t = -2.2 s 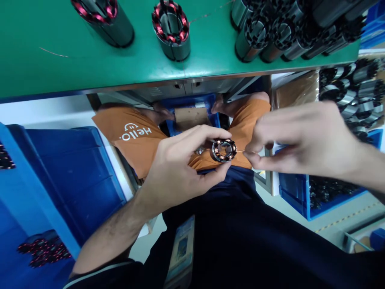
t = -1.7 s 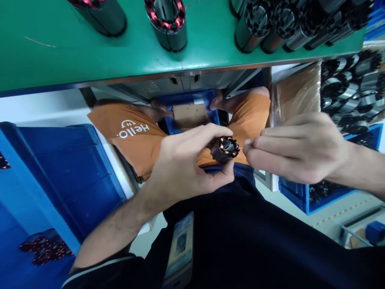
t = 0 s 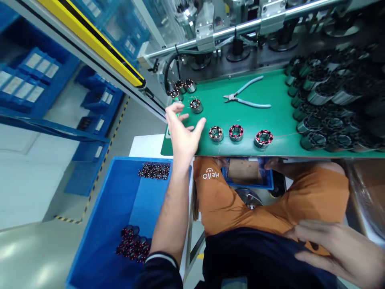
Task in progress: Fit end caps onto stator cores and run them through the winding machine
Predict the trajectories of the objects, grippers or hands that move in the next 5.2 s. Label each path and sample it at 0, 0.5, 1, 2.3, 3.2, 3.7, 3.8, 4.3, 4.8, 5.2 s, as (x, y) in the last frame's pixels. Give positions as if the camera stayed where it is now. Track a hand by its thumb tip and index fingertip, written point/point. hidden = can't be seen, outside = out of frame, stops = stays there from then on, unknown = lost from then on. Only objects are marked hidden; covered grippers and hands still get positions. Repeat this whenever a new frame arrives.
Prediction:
copper-wound stator: (196, 105) (261, 166) (299, 192) (294, 202) (277, 200) (272, 191) (273, 190) (275, 192) (278, 200) (282, 201)
left hand: (208, 122)/(189, 107) (262, 168)/(243, 128) (285, 202)/(294, 191) (279, 193)/(274, 198) (299, 219)/(284, 191) (292, 209)/(280, 178) (295, 204)/(278, 179) (299, 200)/(283, 184) (300, 211)/(290, 194) (279, 182)/(283, 202)
right hand: (288, 246)/(283, 243) (285, 202)/(286, 169) (294, 184)/(281, 180) (287, 218)/(288, 179) (326, 185)/(323, 189) (295, 200)/(297, 196) (295, 198)/(297, 192) (289, 195)/(293, 195) (283, 200)/(280, 194) (291, 217)/(294, 210)

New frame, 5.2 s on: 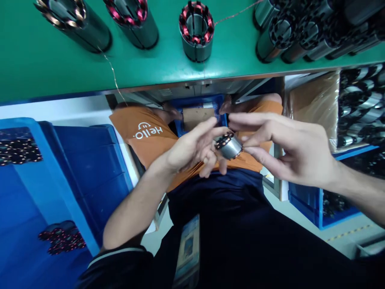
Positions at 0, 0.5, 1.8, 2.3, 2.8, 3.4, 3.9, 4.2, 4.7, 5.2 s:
copper-wound stator: (229, 146) (239, 162) (232, 150) (232, 152) (227, 156) (145, 173) (93, 166) (96, 155) (169, 148) (173, 149)
cutting pliers with light blue handles: hidden hidden hidden hidden hidden outside hidden hidden (217, 150) (219, 151)
left hand: (225, 121)/(232, 146) (250, 173)/(257, 153) (233, 153)/(245, 143) (233, 155)/(245, 145) (228, 159)/(231, 148) (153, 171)/(150, 184) (103, 164)/(98, 179) (124, 149)/(99, 166) (193, 141)/(174, 153) (200, 144)/(179, 154)
right hand: (239, 161)/(242, 152) (291, 103)/(292, 112) (259, 162)/(286, 156) (262, 160)/(282, 159) (247, 163)/(278, 168) outside outside unknown

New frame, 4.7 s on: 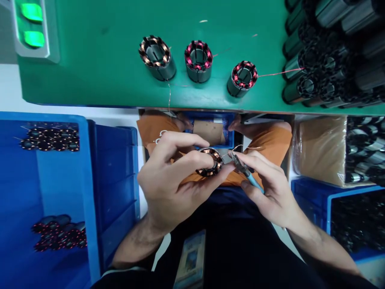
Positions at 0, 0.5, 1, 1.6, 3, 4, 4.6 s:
copper-wound stator: (157, 58) (157, 58) (157, 58) (157, 58) hidden (205, 148) (213, 165)
copper-wound stator: (209, 162) (210, 164) (212, 145) (230, 147) (81, 164) hidden hidden
cutting pliers with light blue handles: (245, 170) (244, 171) (244, 160) (249, 163) (223, 153) (248, 168) (245, 171)
left hand: (228, 160)/(213, 168) (233, 162)/(216, 169) (219, 147)/(210, 148) (239, 150)/(227, 150) (100, 163)/(89, 159) (227, 150)/(215, 156) (235, 169)/(219, 173)
right hand: (243, 183)/(228, 152) (243, 182)/(224, 157) (240, 163)/(233, 139) (241, 162)/(240, 141) (223, 162)/(216, 140) (244, 175)/(234, 151) (243, 180)/(226, 157)

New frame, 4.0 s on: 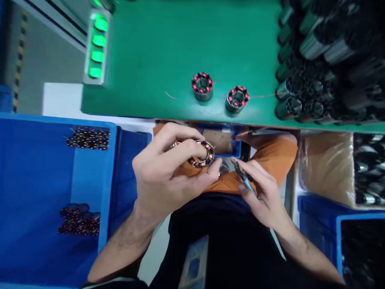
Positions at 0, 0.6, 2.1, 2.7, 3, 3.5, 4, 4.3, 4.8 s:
copper-wound stator: (201, 154) (207, 170) (85, 163) (90, 158) hidden hidden hidden hidden hidden
red-wound stator: (203, 86) (203, 86) (203, 86) (203, 86) (203, 86) (217, 137) (214, 168) (210, 169) (214, 156)
cutting pliers with light blue handles: (243, 177) (238, 179) (228, 166) (219, 172) (211, 176) (247, 183) (243, 178) (240, 178) (235, 173)
left hand: (218, 157)/(206, 161) (227, 174)/(211, 177) (101, 164)/(93, 165) (106, 158)/(98, 155) (128, 131)/(86, 91) (229, 143)/(225, 142) (236, 179)/(219, 173) (231, 176)/(214, 173) (222, 153)/(218, 159)
right hand: (240, 183)/(229, 160) (238, 188)/(220, 164) (224, 175)/(222, 154) (217, 179)/(215, 160) (213, 184)/(205, 164) (243, 187)/(232, 162) (241, 189)/(228, 159) (237, 187)/(221, 166) (234, 171)/(227, 152)

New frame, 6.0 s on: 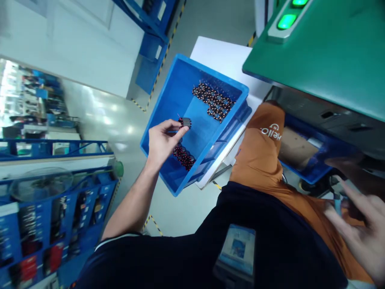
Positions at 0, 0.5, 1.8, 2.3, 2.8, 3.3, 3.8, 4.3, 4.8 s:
red-wound stator: (185, 123) (179, 143) hidden hidden hidden hidden hidden hidden hidden
red-wound stator: hidden hidden outside outside outside outside outside (191, 122) (183, 146)
cutting pliers with light blue handles: (357, 211) (325, 200) outside outside outside outside outside (332, 193) (309, 185)
left hand: (189, 127)/(184, 129) (185, 145)/(178, 145) outside outside outside outside outside (198, 126)/(189, 129) (192, 147)/(184, 150)

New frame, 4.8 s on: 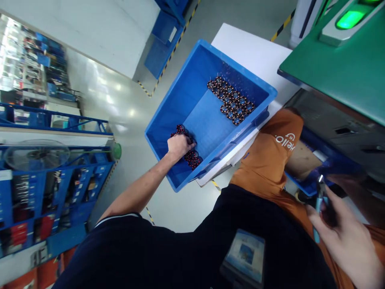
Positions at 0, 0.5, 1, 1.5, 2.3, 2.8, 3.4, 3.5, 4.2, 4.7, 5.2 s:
cutting pliers with light blue handles: (319, 202) (356, 182) outside hidden hidden hidden hidden hidden hidden hidden hidden
left hand: (198, 143)/(190, 144) (213, 157)/(213, 153) (311, 255)/(334, 256) outside unknown
right hand: (305, 207)/(317, 186) (340, 213)/(349, 162) (347, 87)/outside outside outside outside unknown

